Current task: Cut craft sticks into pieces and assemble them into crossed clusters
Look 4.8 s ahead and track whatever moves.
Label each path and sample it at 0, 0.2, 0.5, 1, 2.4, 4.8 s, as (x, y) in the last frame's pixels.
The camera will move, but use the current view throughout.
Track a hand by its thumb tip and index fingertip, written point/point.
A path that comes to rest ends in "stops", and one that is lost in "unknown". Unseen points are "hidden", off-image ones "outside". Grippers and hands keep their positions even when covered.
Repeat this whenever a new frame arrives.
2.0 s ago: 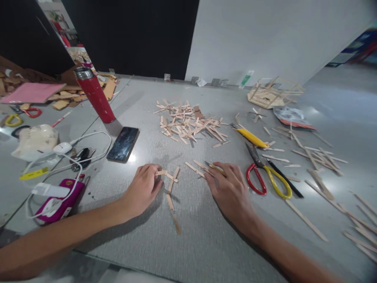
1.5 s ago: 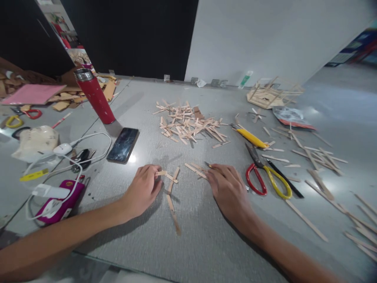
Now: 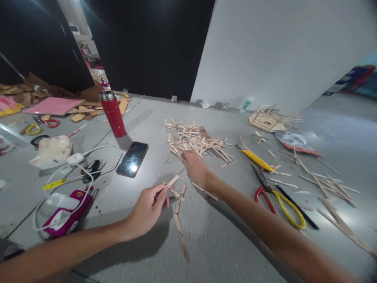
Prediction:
flat notched craft stick: (171, 183) (171, 183) (173, 182) (174, 188) (181, 193) (174, 193)
thin notched craft stick: (178, 156) (178, 163) (185, 163) (185, 180) (175, 194) (176, 198)
left hand: (168, 188)/(169, 203) (168, 189)/(173, 199) (169, 187)/(168, 190) (170, 190)/(170, 195) (176, 195)/(180, 198) (177, 194)/(173, 204)
right hand: (186, 160)/(182, 161) (193, 166)/(186, 166) (198, 171)/(192, 172) (197, 193)/(191, 194) (184, 217)/(177, 211) unknown

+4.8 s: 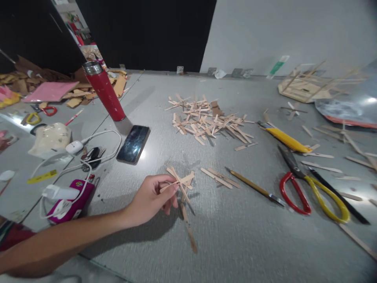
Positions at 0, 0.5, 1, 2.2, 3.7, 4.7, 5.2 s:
thin notched craft stick: (181, 187) (180, 187) (181, 188) (183, 187) (181, 174) stops
left hand: (182, 184)/(179, 193) (182, 183)/(178, 195) (185, 186)/(182, 194) (185, 184)/(187, 192) (188, 190)/(184, 189) (185, 192)/(184, 192) (187, 190)/(186, 194)

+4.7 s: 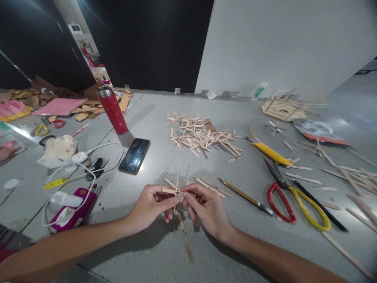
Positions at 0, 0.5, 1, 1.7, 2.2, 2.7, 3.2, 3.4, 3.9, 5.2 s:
thin notched craft stick: (177, 186) (178, 185) (178, 185) (176, 183) (175, 184) (177, 185) (181, 186) (179, 186) (179, 185) (185, 199)
right hand: (181, 191)/(179, 195) (182, 191)/(180, 195) (183, 191)/(180, 194) (193, 181)/(190, 183) (210, 170)/(207, 173) (203, 174)/(200, 180) (185, 194)/(188, 212) (184, 193)/(184, 209) (185, 194)/(186, 209) (187, 185)/(186, 191)

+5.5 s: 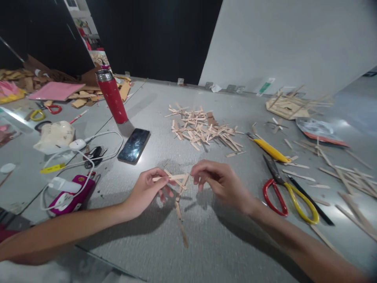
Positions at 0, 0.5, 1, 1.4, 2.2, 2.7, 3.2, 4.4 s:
flat notched craft stick: (169, 178) (177, 192) (179, 195) (178, 193) (174, 185) (179, 187) (180, 194) (178, 191)
thin notched craft stick: (177, 182) (179, 203) (176, 204) (179, 197) (184, 191) (173, 186) (187, 200) (180, 189)
left hand: (174, 176)/(168, 182) (182, 190)/(174, 196) (184, 191)/(179, 197) (186, 196)/(179, 198) (182, 189)/(176, 193) (180, 187)/(177, 190) (183, 193)/(180, 196) (182, 191)/(176, 191)
right hand: (195, 171)/(192, 179) (187, 185)/(186, 194) (184, 186)/(182, 197) (186, 184)/(177, 183) (176, 194)/(177, 195) (172, 194)/(178, 198) (179, 180)/(183, 189) (178, 189)/(178, 192)

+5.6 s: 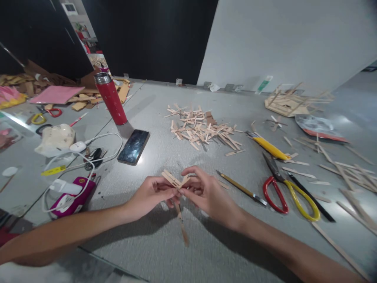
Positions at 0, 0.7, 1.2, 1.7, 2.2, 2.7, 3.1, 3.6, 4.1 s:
flat notched craft stick: (173, 182) (171, 182) (170, 183) (171, 183) (173, 193) (173, 183) (172, 182) (173, 181) (172, 188)
thin notched craft stick: (183, 182) (183, 182) (184, 182) (175, 190) (180, 189) (173, 186) (173, 179) (173, 179) (178, 185)
left hand: (181, 191)/(181, 192) (180, 187)/(178, 189) (181, 187)/(177, 191) (177, 182)/(172, 189) (182, 192)/(178, 195) (178, 184)/(166, 173) (178, 187)/(176, 181) (179, 186)/(176, 182) (182, 192)/(182, 191)
right hand: (180, 189)/(181, 179) (178, 190)/(178, 183) (182, 186)/(178, 179) (178, 191)/(180, 202) (178, 183)/(185, 189) (180, 179)/(190, 185) (179, 180)/(190, 186) (179, 179)/(190, 186) (176, 185)/(182, 187)

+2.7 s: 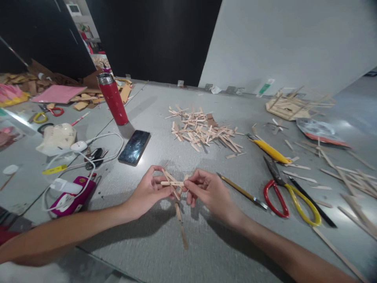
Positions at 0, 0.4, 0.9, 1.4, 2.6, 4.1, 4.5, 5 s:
flat notched craft stick: (173, 184) (173, 183) (173, 182) (172, 189) (173, 183) (174, 184) (169, 183) (166, 181)
thin notched craft stick: (173, 188) (173, 180) (173, 180) (178, 186) (182, 183) (178, 182) (174, 175) (171, 175)
narrow craft stick piece: hidden hidden hidden hidden hidden (215, 178) (207, 185) (197, 195)
left hand: (179, 186)/(167, 175) (178, 188)/(177, 183) (179, 187)/(176, 184) (182, 194)/(182, 193) (178, 188)/(173, 182) (175, 183)/(166, 172) (168, 177)/(169, 174) (176, 186)/(170, 173)
right hand: (180, 181)/(190, 187) (180, 181)/(190, 188) (180, 181)/(191, 188) (177, 187)/(182, 189) (180, 189)/(182, 176) (217, 179)/(218, 183) (205, 186)/(208, 195) (191, 200)/(190, 210)

